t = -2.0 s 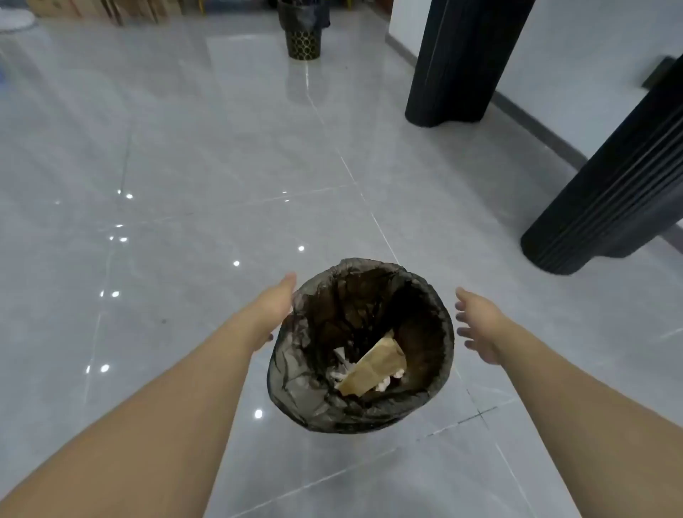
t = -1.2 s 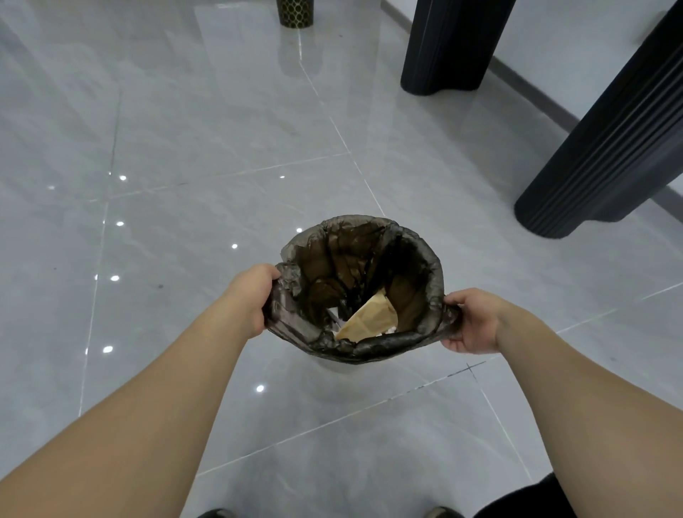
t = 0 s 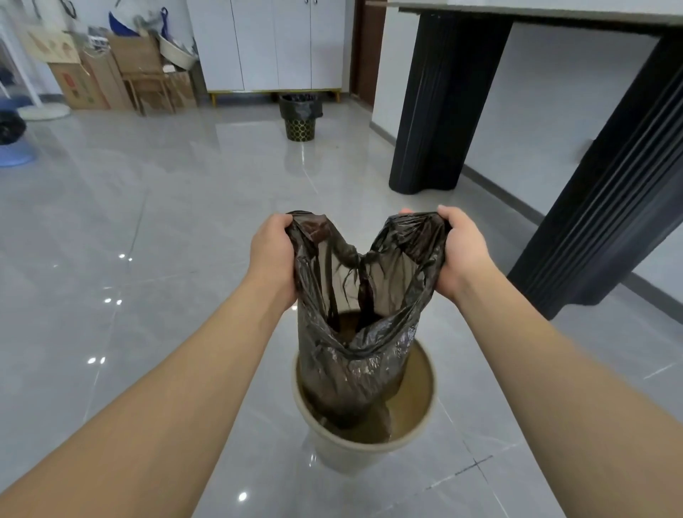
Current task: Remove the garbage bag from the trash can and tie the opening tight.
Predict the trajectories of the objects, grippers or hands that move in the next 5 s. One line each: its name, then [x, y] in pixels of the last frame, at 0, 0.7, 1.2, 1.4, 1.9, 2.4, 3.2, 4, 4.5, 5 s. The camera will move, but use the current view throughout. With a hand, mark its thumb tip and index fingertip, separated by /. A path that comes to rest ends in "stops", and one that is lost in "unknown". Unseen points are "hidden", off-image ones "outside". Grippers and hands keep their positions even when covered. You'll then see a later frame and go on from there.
translucent brown-black garbage bag: [361, 320] [471, 217] [511, 323] [504, 363] [517, 367] [523, 357] [510, 375] [509, 410] [535, 384] [518, 391]
left hand: [296, 222]/[316, 226] [437, 98]/[450, 108] [473, 252]/[467, 259] [460, 309]/[460, 312] [502, 379]/[498, 318] [499, 386]/[496, 338] [490, 345]/[485, 339] [474, 398]/[473, 407] [515, 348]/[500, 348] [475, 390]/[474, 381]
right hand: [435, 213]/[403, 221] [628, 124]/[596, 126] [595, 294]/[604, 301] [589, 346]/[592, 353] [604, 333]/[611, 342] [625, 317]/[625, 323] [568, 351]/[556, 347] [560, 427]/[581, 436] [587, 366]/[597, 388] [585, 370]/[588, 374]

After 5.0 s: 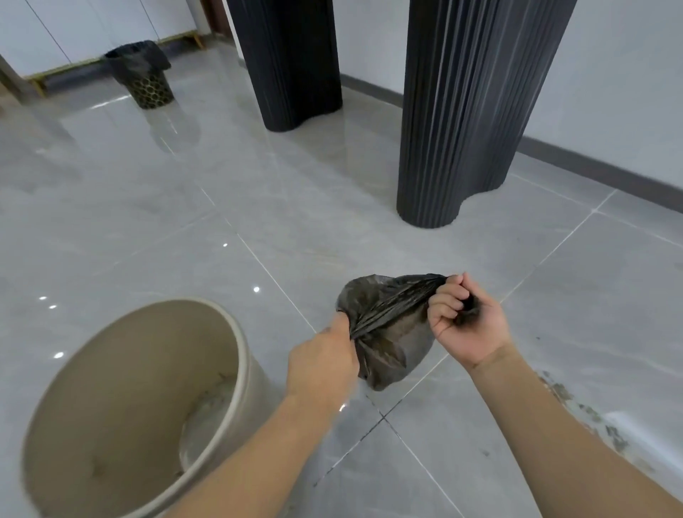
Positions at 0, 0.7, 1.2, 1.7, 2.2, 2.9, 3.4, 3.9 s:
translucent brown-black garbage bag: [386, 329] [382, 357] [386, 352] [384, 368] [382, 358] [380, 356] [393, 388] [400, 372]
left hand: [337, 347]/[338, 335] [336, 419]/[342, 406] [341, 379]/[336, 379] [329, 322]/[327, 330] [344, 296]/[343, 306] [343, 289]/[346, 300] [362, 318]/[372, 330] [363, 325]/[377, 333]
right hand: [455, 274]/[454, 280] [414, 301]/[410, 278] [410, 334]/[378, 316] [407, 379]/[375, 384] [402, 359]/[378, 348] [368, 316]/[359, 360] [412, 375]/[419, 371] [436, 353]/[419, 329]

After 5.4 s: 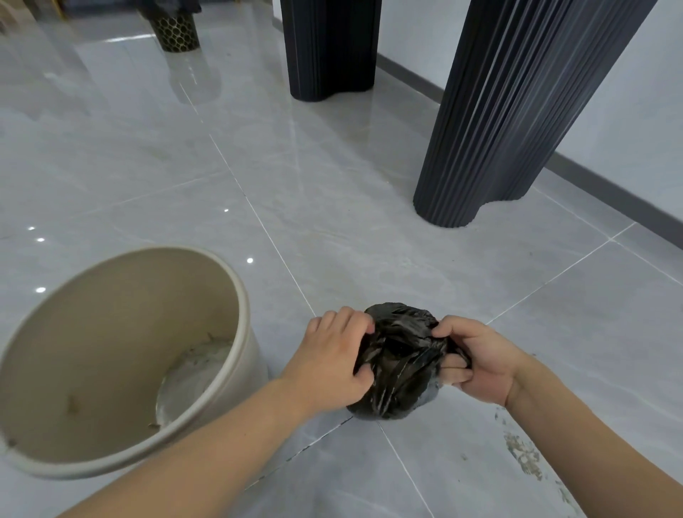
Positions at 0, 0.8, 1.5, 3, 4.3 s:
translucent brown-black garbage bag: [399, 361] [390, 369] [407, 372] [425, 330] [411, 390]
left hand: [366, 364]/[370, 330] [339, 351]/[345, 364] [366, 358]/[347, 377] [363, 398]/[352, 400] [378, 306]/[384, 323]
right hand: [429, 338]/[436, 339] [427, 311]/[454, 350] [419, 324]/[446, 346] [388, 345]/[390, 366] [432, 350]/[414, 332]

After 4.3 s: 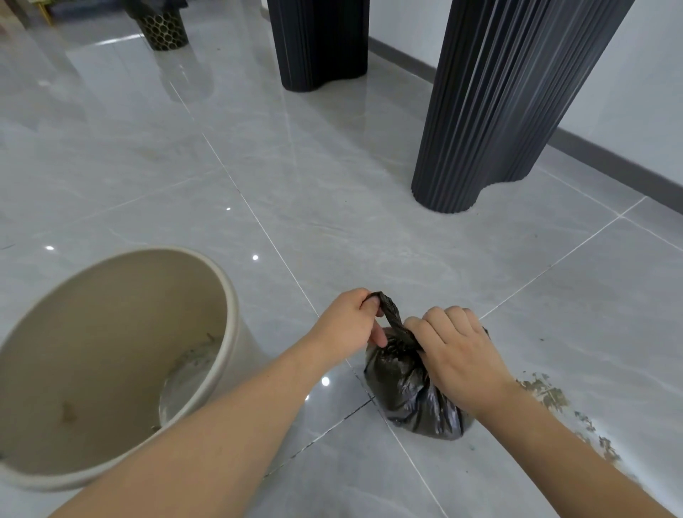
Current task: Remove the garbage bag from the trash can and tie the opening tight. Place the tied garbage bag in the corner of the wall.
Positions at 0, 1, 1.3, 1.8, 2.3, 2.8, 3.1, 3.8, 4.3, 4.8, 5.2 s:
translucent brown-black garbage bag: [411, 382] [413, 393] [408, 389] [412, 385] [414, 368] [407, 372] [407, 374] [356, 180] hidden hidden hidden
left hand: [374, 298]/[381, 315] [374, 336]/[374, 335] [366, 330]/[367, 332] [412, 366]/[387, 362] [380, 320]/[378, 340] [338, 352]/[340, 367] [382, 366]/[371, 316] [299, 124]/[317, 131] unknown
right hand: [432, 341]/[412, 323] [422, 326]/[432, 345] [417, 335]/[417, 354] [420, 328]/[401, 331] [424, 284]/[425, 308] [432, 316]/[433, 331] [427, 355]/[420, 342] [398, 123]/[384, 132] unknown

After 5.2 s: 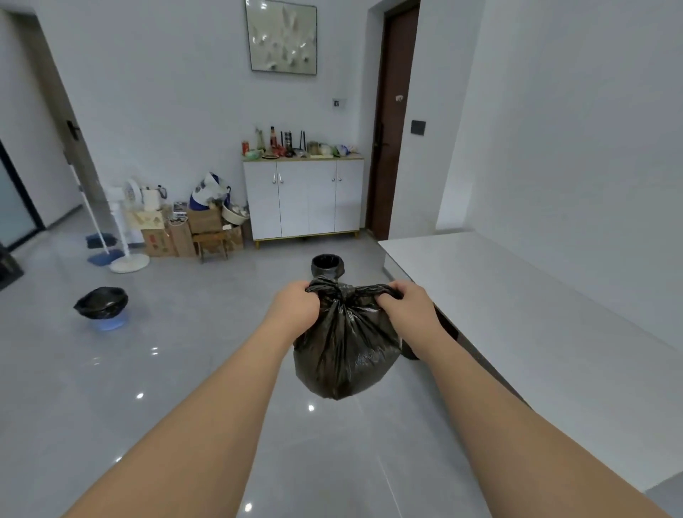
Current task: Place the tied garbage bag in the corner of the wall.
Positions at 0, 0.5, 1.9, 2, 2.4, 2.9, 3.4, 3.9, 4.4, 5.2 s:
translucent brown-black garbage bag: [345, 342] [255, 255] [245, 156] [250, 152] [270, 141] [303, 133] [314, 137] [338, 145] [366, 156] [383, 247]
left hand: [309, 297]/[320, 303] [248, 238]/[256, 242] [247, 156]/[248, 161] [251, 154]/[251, 158] [275, 146]/[274, 148] [328, 149]/[325, 151] [344, 155]/[342, 156] [362, 164]/[360, 164] [379, 180]/[377, 180] [387, 263]/[390, 265]
right hand: [381, 296]/[377, 299] [300, 236]/[297, 237] [267, 156]/[266, 157] [270, 153]/[270, 155] [290, 147]/[291, 150] [330, 148]/[330, 149] [342, 153]/[342, 156] [364, 165]/[363, 167] [386, 180]/[388, 179] [391, 266]/[393, 267]

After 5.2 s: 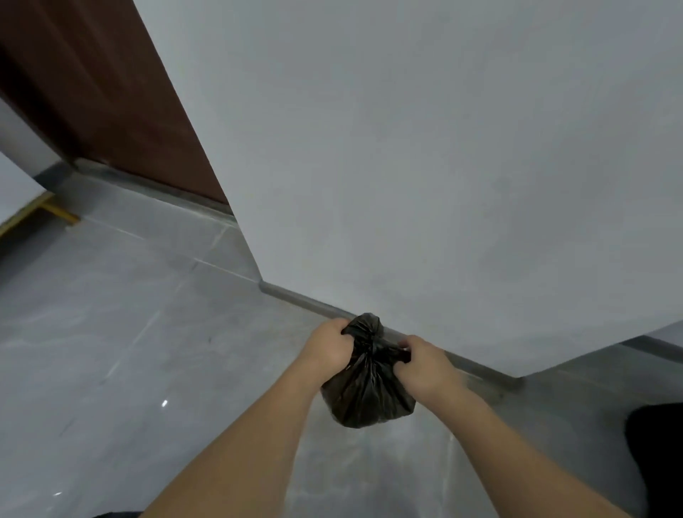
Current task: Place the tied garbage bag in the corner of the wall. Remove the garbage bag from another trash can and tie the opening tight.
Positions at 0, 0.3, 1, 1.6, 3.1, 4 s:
left hand: [346, 336]/[360, 334] [356, 340]/[366, 344] [360, 322]/[355, 311] unknown
right hand: [401, 362]/[394, 345] [402, 353]/[393, 350] [404, 335]/[406, 310] unknown

